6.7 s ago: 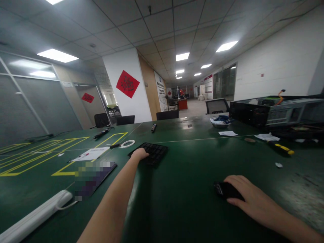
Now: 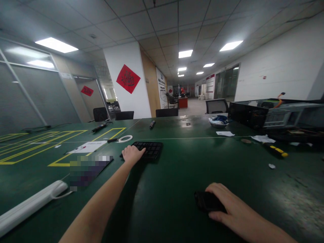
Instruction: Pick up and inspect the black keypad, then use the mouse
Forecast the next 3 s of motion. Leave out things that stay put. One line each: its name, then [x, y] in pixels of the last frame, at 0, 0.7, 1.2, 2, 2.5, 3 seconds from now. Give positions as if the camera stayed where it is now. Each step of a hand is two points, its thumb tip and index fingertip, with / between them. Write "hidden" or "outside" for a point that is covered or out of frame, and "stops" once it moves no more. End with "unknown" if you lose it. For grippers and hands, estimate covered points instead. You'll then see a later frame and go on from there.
black plastic grid tray (keypad-like): [145, 151] [140, 152] [140, 152] [140, 152] [143, 151] [163, 150]
black computer mouse: [210, 202] [229, 179] [249, 173] [248, 174] [232, 174] [219, 183]
left hand: [145, 148]/[135, 150] [144, 178]/[143, 176] [141, 177]/[141, 176] [140, 177]/[137, 182] [144, 151]/[140, 152] [158, 154]/[154, 156]
right hand: [214, 215]/[207, 201] [227, 185]/[224, 175] [246, 169]/[254, 163] [245, 176]/[248, 168] [232, 179]/[229, 167] [219, 189]/[214, 174]

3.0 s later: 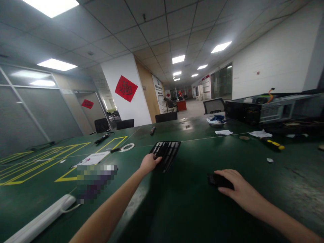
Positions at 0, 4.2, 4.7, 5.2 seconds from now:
black plastic grid tray (keypad-like): [165, 155] [227, 201] [149, 154] [148, 157]
black computer mouse: [221, 182] hidden [213, 198] [213, 198]
left hand: [161, 159]/[157, 161] [201, 198]/[196, 185] [150, 155]/[143, 159] [148, 162]/[144, 163]

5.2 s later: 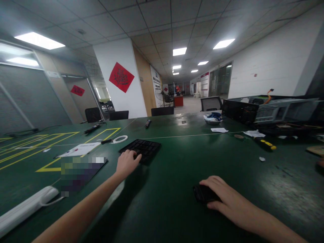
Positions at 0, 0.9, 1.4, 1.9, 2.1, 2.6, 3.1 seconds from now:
black computer mouse: [207, 194] [246, 167] stops
small metal piece: hidden [133, 187] [133, 187] [132, 167] [132, 162] [131, 151] hidden
left hand: [141, 155]/[136, 156] outside outside/[201, 228] [141, 183]/[141, 184] [138, 179]/[140, 180] [133, 146]/[133, 146] [144, 149]/[139, 151]
right hand: [210, 204]/[200, 186] [244, 169]/[245, 160] [248, 165]/[253, 157] [250, 163]/[255, 157] [249, 163]/[255, 157] [245, 165]/[250, 159] [243, 168]/[246, 160]

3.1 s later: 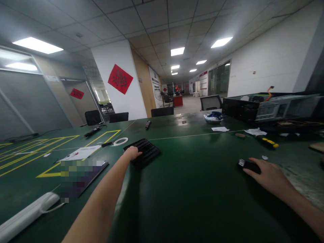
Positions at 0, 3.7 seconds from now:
black plastic grid tray (keypad-like): [143, 153] [222, 202]
left hand: [145, 151]/[140, 153] [199, 186]/[198, 185]

